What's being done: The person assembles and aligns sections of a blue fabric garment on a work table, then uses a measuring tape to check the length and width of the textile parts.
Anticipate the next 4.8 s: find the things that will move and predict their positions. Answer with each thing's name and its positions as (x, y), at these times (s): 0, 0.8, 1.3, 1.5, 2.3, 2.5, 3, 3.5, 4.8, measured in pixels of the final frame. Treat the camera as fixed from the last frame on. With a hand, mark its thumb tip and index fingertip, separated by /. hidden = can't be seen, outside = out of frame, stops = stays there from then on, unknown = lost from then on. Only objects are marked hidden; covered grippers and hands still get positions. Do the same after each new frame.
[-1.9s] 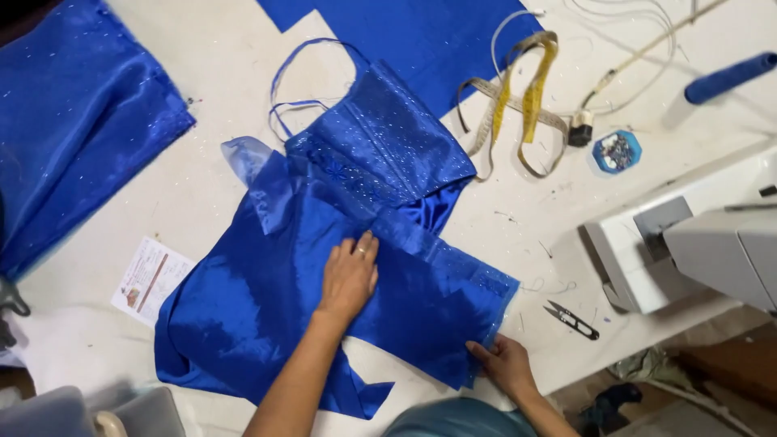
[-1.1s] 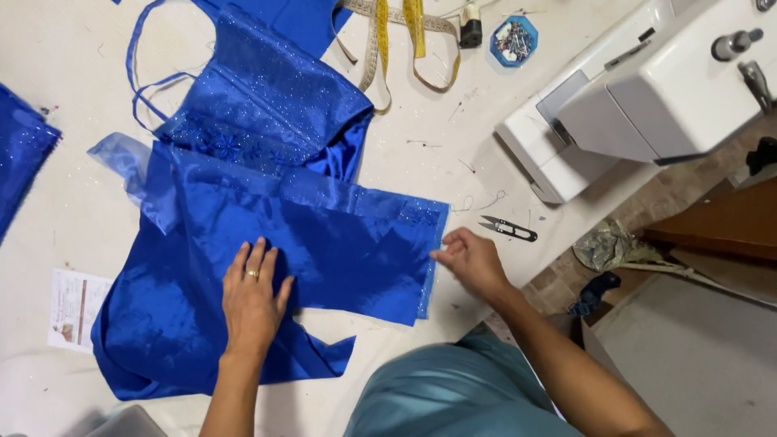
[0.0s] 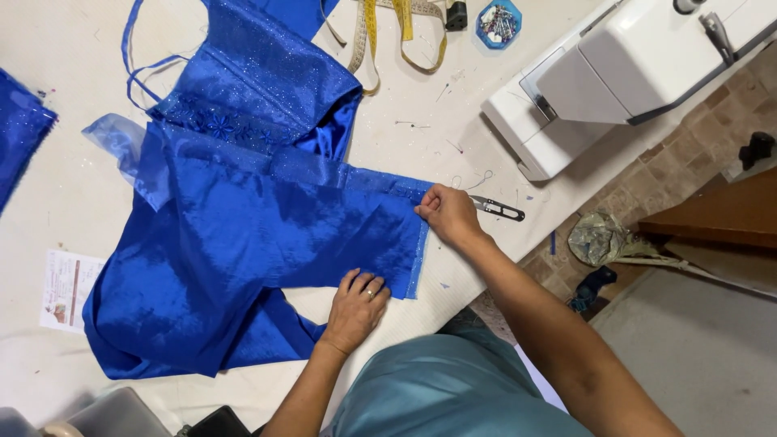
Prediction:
plain blue satin fabric piece: (225, 249) (224, 253) (224, 244) (220, 246) (223, 264) (213, 262) (220, 267) (225, 263) (204, 283)
left hand: (389, 298)/(387, 291) (381, 294)/(368, 236) (328, 283)/(318, 215) (302, 287)/(292, 220) (372, 298)/(369, 293) (371, 298)/(371, 292) (325, 310)/(323, 318) (326, 315)/(320, 309) (344, 330)/(348, 307)
right hand: (418, 213)/(422, 210) (395, 302)/(400, 233) (387, 292)/(398, 228) (395, 288)/(397, 228) (373, 212)/(382, 203) (363, 209)/(379, 208) (396, 219)/(372, 238) (380, 253)/(369, 231) (374, 258)/(369, 252)

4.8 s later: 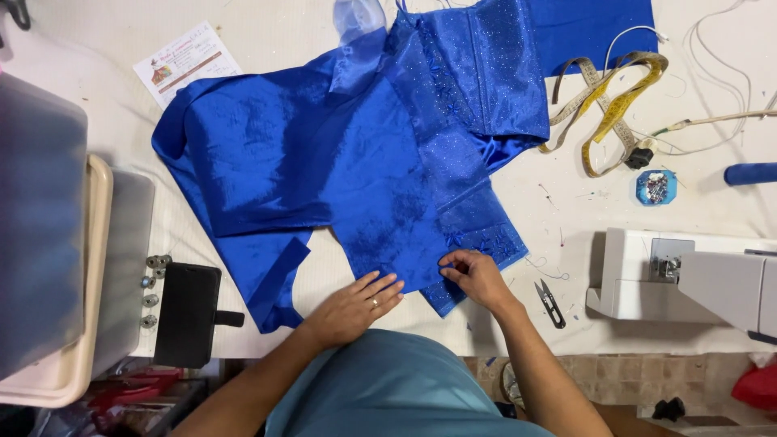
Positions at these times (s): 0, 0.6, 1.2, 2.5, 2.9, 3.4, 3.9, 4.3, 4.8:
plain blue satin fabric piece: (303, 176) (304, 173) (320, 173) (295, 168) (300, 183) (306, 186) (439, 159) (449, 147) (477, 161)
sparkly blue bodice with straps: (467, 103) (467, 103) (475, 99) outside stops
sheer light blue fabric strip: (358, 36) (358, 36) (358, 36) (296, 5) (316, 0) outside stops
left hand: (381, 308)/(400, 294) (368, 331)/(381, 303) (278, 227)/(209, 212) (203, 155)/(207, 161) (209, 161)/(198, 158) (198, 130)/(194, 127) (310, 178)/(299, 182) (334, 248)/(324, 253) (353, 278)/(348, 270)
right hand: (442, 274)/(440, 266) (442, 271)/(443, 268) (445, 219)/(454, 206) (380, 57)/(396, 44) outside (393, 159)/(398, 155) (546, 209)/(548, 212) (545, 183)/(551, 181) (515, 225)/(526, 201)

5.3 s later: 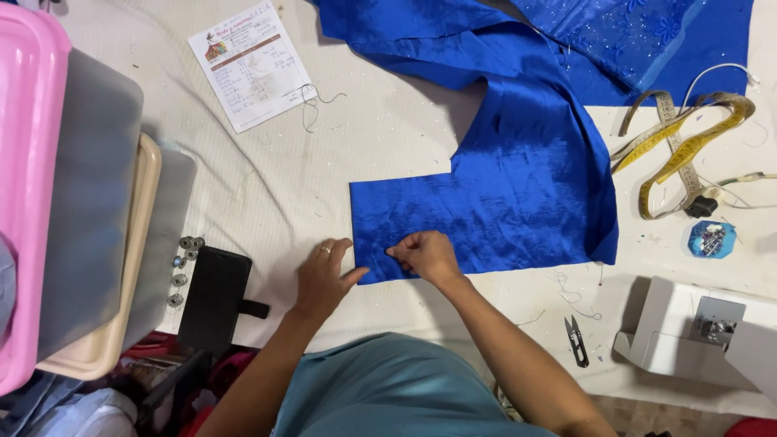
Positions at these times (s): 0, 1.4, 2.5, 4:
left hand: (366, 269)/(350, 243) (373, 281)/(366, 223) (374, 281)/(367, 223) (395, 268)/(399, 208)

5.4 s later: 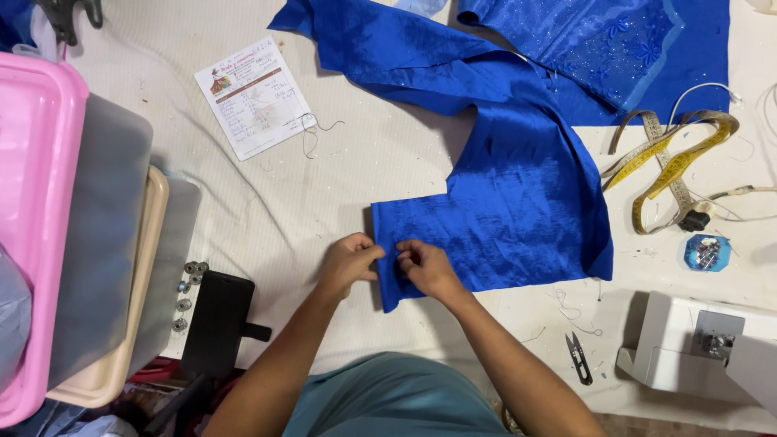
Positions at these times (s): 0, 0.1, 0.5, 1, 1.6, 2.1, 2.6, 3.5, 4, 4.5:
left hand: (387, 252)/(379, 250) (396, 254)/(389, 250) (420, 252)/(411, 248) (405, 255)/(404, 250) (409, 282)/(408, 238) (407, 284)/(406, 237) (407, 288)/(409, 236) (406, 264)/(406, 239) (360, 254)/(355, 258) (362, 247)/(353, 251)
right hand: (405, 262)/(397, 249) (407, 261)/(397, 248) (428, 244)/(419, 242) (421, 250)/(428, 251) (426, 254)/(428, 260) (423, 252)/(427, 257) (422, 253)/(426, 259) (421, 252)/(425, 258) (400, 259)/(398, 253) (388, 269)/(392, 266)

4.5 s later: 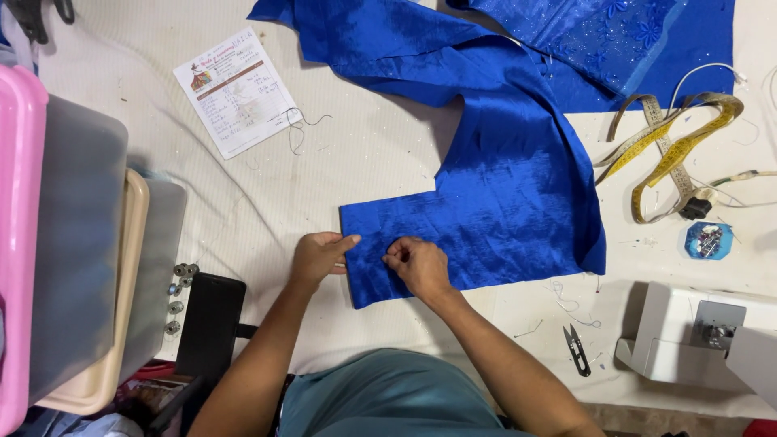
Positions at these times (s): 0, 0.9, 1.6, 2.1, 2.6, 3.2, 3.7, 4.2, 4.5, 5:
left hand: (358, 239)/(350, 243) (348, 248)/(350, 245) (361, 268)/(353, 266) (379, 268)/(373, 269) (377, 264)/(372, 265) (385, 268)/(379, 269) (394, 270)/(386, 268) (414, 284)/(401, 272) (415, 285)/(400, 273) (409, 274)/(401, 229)
right hand: (387, 260)/(390, 257) (390, 264)/(382, 237) (389, 264)/(381, 234) (392, 266)/(390, 247) (394, 265)/(390, 252) (396, 260)/(388, 253) (396, 254)/(385, 252) (423, 239)/(416, 242) (420, 245)/(422, 248) (420, 246)/(423, 251)

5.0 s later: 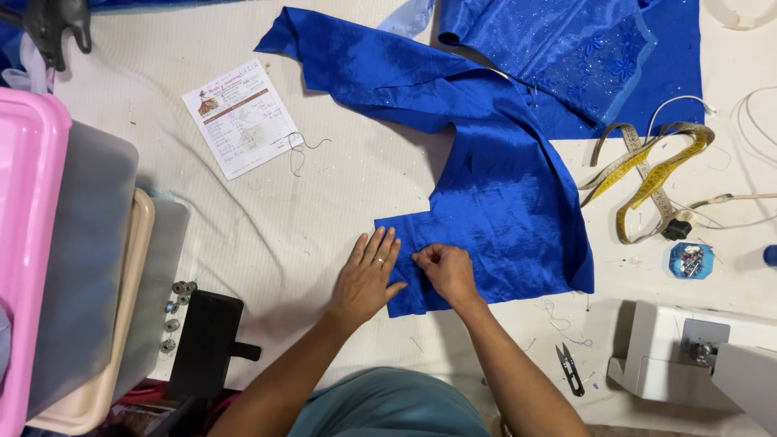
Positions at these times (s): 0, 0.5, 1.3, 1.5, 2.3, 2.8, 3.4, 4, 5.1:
plain blue satin fabric piece: (500, 192) (501, 191) (496, 187) (493, 193) (485, 191) (488, 186) (485, 187) (489, 188) (483, 192)
sparkly blue bodice with straps: (552, 51) (552, 51) (552, 51) (552, 51) (552, 51) (552, 51) outside outside (658, 11)
left hand: (406, 284)/(399, 241) (407, 293)/(403, 239) (405, 295)/(411, 237) (400, 294)/(412, 229) (423, 282)/(417, 218) (423, 282)/(423, 217) (405, 250)/(416, 224) stops
right hand: (416, 257)/(419, 262) (417, 257)/(422, 262) (429, 296)/(429, 280) (424, 297)/(425, 283) (422, 290)/(422, 276) (424, 289)/(423, 275) (599, 103)/(624, 108) (670, 28)/(683, 42) outside

